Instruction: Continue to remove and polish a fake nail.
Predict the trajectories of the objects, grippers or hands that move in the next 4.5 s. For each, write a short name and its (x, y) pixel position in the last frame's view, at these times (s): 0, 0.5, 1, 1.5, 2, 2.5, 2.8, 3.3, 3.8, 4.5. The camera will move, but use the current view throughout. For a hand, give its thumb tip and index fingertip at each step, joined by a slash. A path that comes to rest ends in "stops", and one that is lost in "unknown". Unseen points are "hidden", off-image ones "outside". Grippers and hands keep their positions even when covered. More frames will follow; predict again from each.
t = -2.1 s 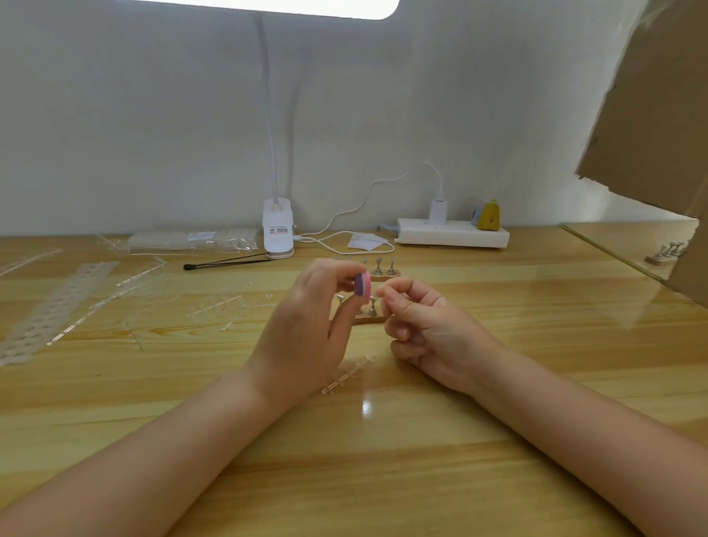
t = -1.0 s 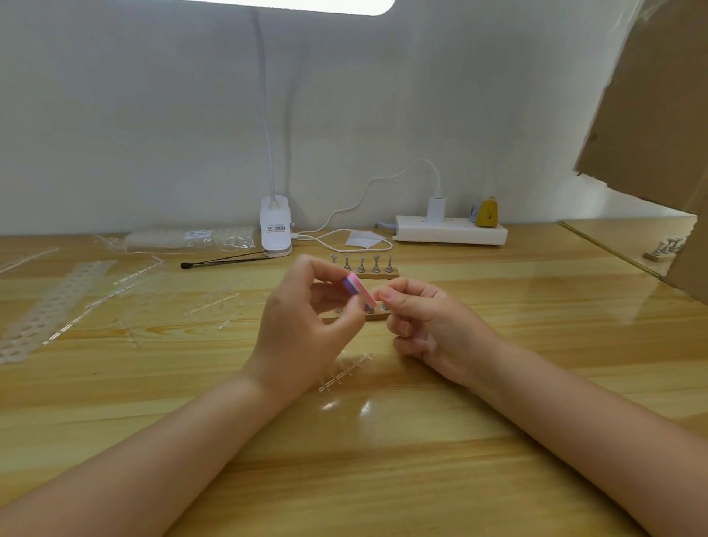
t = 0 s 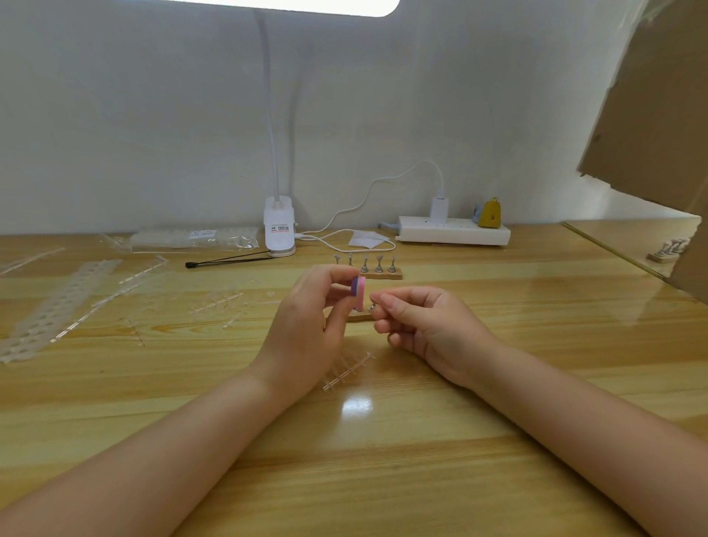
purple and pink nail buffer: (358, 292) (371, 292) (354, 299) (380, 307) (360, 299) (371, 297) (368, 307) (358, 296) (370, 305) hidden
clear fake nail: (370, 298) (383, 293) (382, 296) (383, 295) (383, 294) (386, 295) (381, 299) (381, 298) (384, 298) (379, 295)
left hand: (351, 296)/(358, 274) (367, 299)/(367, 282) (355, 301)/(355, 289) (378, 312)/(385, 292) (362, 302)/(359, 289) (369, 306)/(368, 284) (358, 315)/(355, 305) (358, 304)/(356, 291) (364, 310)/(362, 301) (383, 304)/(382, 291)
right hand: (378, 303)/(367, 302) (382, 294)/(377, 304) (385, 287)/(386, 301) (386, 288)/(386, 301) (386, 288)/(385, 300) (387, 287)/(384, 297) (382, 295)/(378, 306) (381, 292)/(376, 298) (383, 294)/(379, 305) (377, 291)/(375, 311)

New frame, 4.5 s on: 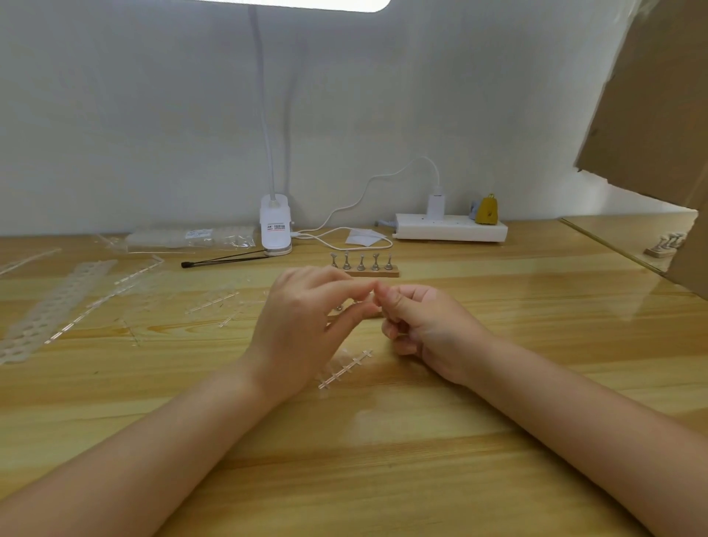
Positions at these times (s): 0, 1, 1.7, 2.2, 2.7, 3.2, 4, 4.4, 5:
clear fake nail: (374, 292) hidden hidden hidden hidden hidden (360, 298) (363, 300) hidden
wooden nail stand with metal pegs: (371, 314) (364, 313) (365, 315) (380, 320) (392, 320) (369, 326) stops
metal nail holder peg: hidden (339, 302) (339, 304) (361, 311) (370, 318) (374, 303) (364, 303) (366, 304) hidden
left hand: (378, 301)/(377, 288) (336, 287)/(318, 286) (321, 279)/(312, 284) (352, 298)/(341, 293) (372, 316)/(355, 306) (358, 296)/(347, 285) (371, 307)/(364, 287) (374, 309)/(369, 288) (366, 306)/(362, 314)
right hand: (373, 289)/(371, 309) (400, 302)/(407, 293) (400, 308)/(405, 294) (366, 311)/(373, 319) (364, 313)/(366, 312) (375, 308)/(367, 307) (367, 309)/(356, 306) (375, 306)/(362, 305) (376, 310)/(369, 308)

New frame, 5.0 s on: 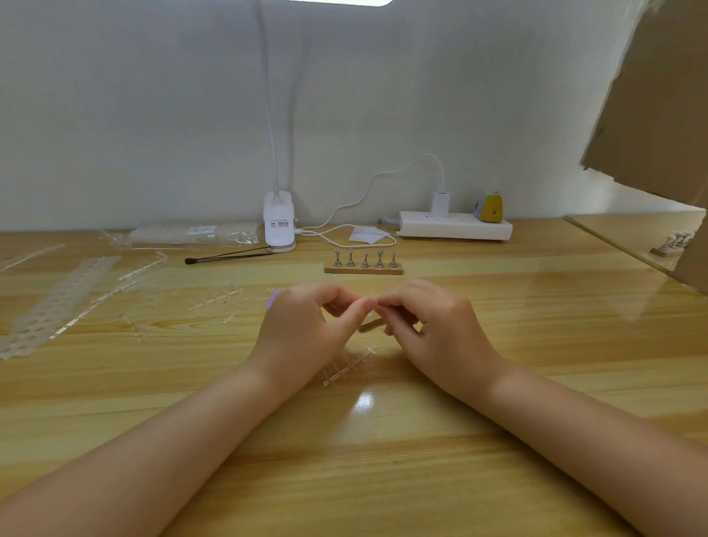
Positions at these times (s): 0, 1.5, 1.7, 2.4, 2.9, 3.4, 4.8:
clear fake nail: hidden (365, 299) (366, 299) (324, 294) hidden hidden hidden
wooden nail stand with metal pegs: (374, 323) (374, 323) (380, 317) (359, 316) stops
metal nail holder peg: hidden (369, 307) (367, 309) (325, 304) hidden hidden hidden
clear plastic strip of fake nails: (348, 367) (348, 367) (348, 367) (347, 367) hidden hidden (371, 312)
left hand: (370, 303)/(367, 311) (372, 296)/(361, 290) (349, 278)/(349, 291) (325, 307)/(326, 266) (361, 327)/(345, 317) (365, 333)/(355, 331) (369, 300)/(363, 299)
right hand: (380, 307)/(373, 305) (380, 303)/(378, 312) (374, 322)/(378, 334) (348, 360)/(348, 350) (348, 359)/(355, 347) (351, 362)/(371, 341) (375, 303)/(384, 325)

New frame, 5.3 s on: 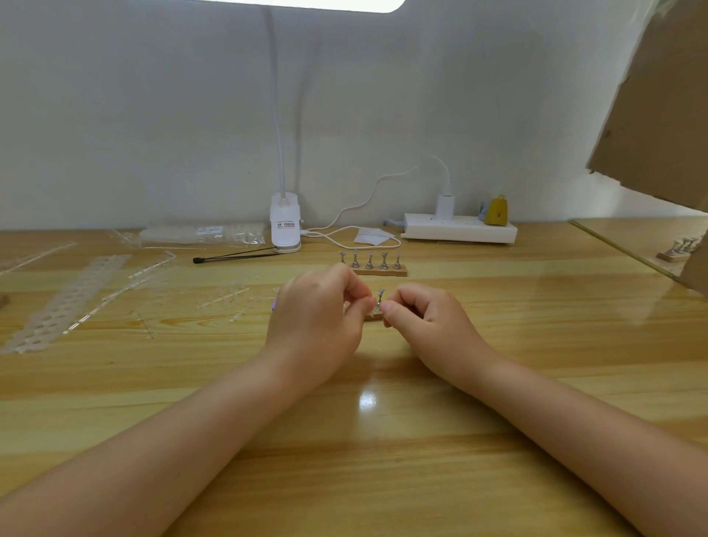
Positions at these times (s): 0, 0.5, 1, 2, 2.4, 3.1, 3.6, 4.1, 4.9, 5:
purple and pink nail buffer: (274, 303) (274, 303) hidden hidden hidden (294, 298) (346, 260) (369, 286) (372, 291) (363, 288)
clear fake nail: hidden hidden (377, 302) (375, 296) (374, 293) (376, 292) (381, 287) stops
clear plastic strip of fake nails: (376, 312) (375, 313) (376, 312) (374, 350) stops
left hand: (374, 297)/(369, 298) (374, 298)/(369, 302) (379, 301)/(375, 301) (352, 271)/(376, 272) (375, 298)/(374, 292) (300, 284)/(278, 295) (349, 276)/(354, 255) (361, 303)/(367, 280) (360, 308)/(371, 285) (354, 303)/(363, 280)
right hand: (381, 303)/(391, 325) (380, 307)/(396, 327) (382, 306)/(392, 326) (368, 321)/(396, 336) (373, 299)/(373, 304) (377, 292)/(371, 301) (386, 290)/(376, 292) (385, 292)/(380, 291) (390, 290)/(387, 291) (389, 289)/(388, 292)

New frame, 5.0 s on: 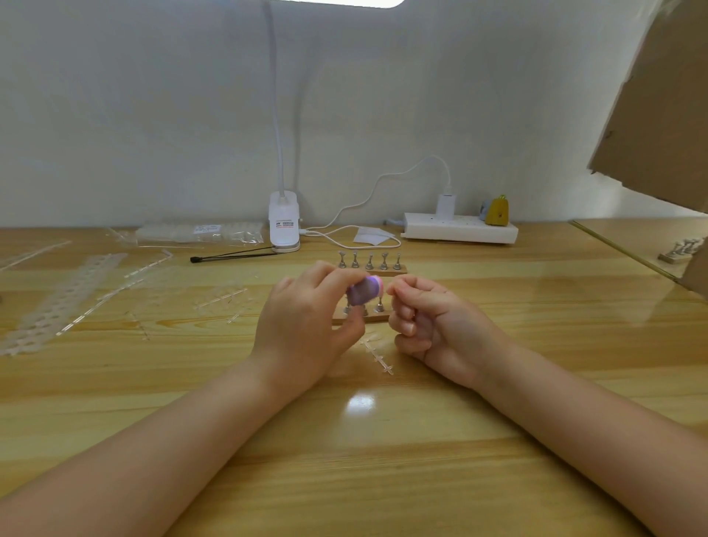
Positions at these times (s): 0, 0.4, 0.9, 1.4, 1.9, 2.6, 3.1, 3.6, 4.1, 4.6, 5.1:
purple and pink nail buffer: (364, 290) (359, 286) (364, 295) (377, 293) (368, 292) (365, 292) (377, 293) (355, 287) (378, 298) (361, 285) (374, 290)
left hand: (355, 304)/(363, 281) (351, 304)/(356, 281) (366, 314)/(376, 272) (379, 299)/(374, 280) (370, 292)/(370, 281) (367, 291)/(367, 282) (378, 295)/(370, 277) (360, 293)/(354, 274) (382, 300)/(380, 272) (361, 291)/(363, 271) (380, 300)/(376, 278)

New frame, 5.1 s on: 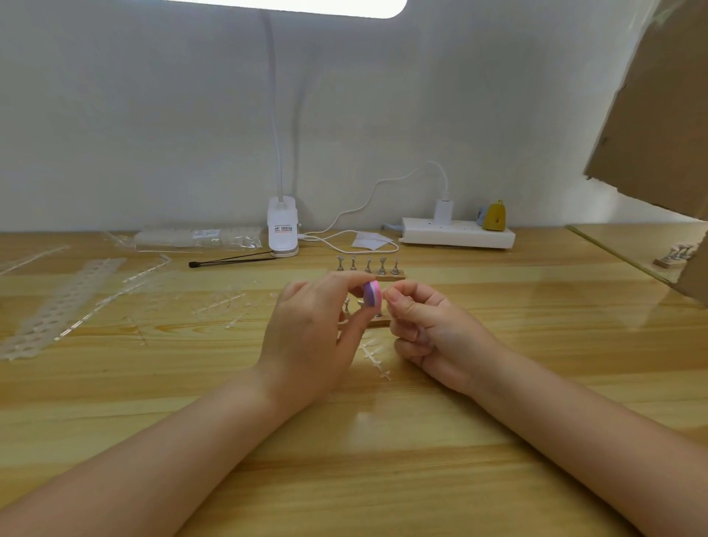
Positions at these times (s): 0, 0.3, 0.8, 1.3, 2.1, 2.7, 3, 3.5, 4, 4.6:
purple and pink nail buffer: (372, 296) (371, 299) (377, 307) (364, 303) (367, 298) (367, 295) (372, 302) (368, 301) (369, 303) (370, 311)
left hand: (378, 306)/(374, 284) (373, 304)/(367, 283) (375, 305)/(379, 292) (359, 292)/(362, 292) (365, 294)/(378, 277) (369, 303)/(367, 287) (373, 306)/(366, 299) (380, 313)/(369, 298) (378, 311)/(366, 294) (378, 315)/(365, 305)
right hand: (384, 298)/(384, 296) (386, 298)/(383, 296) (383, 301)/(383, 307) (385, 305)/(388, 312) (378, 310)/(381, 318) (386, 298)/(388, 298) (382, 300)/(385, 301) (383, 299)/(383, 300) (384, 300)/(384, 301) (379, 303)/(379, 304)

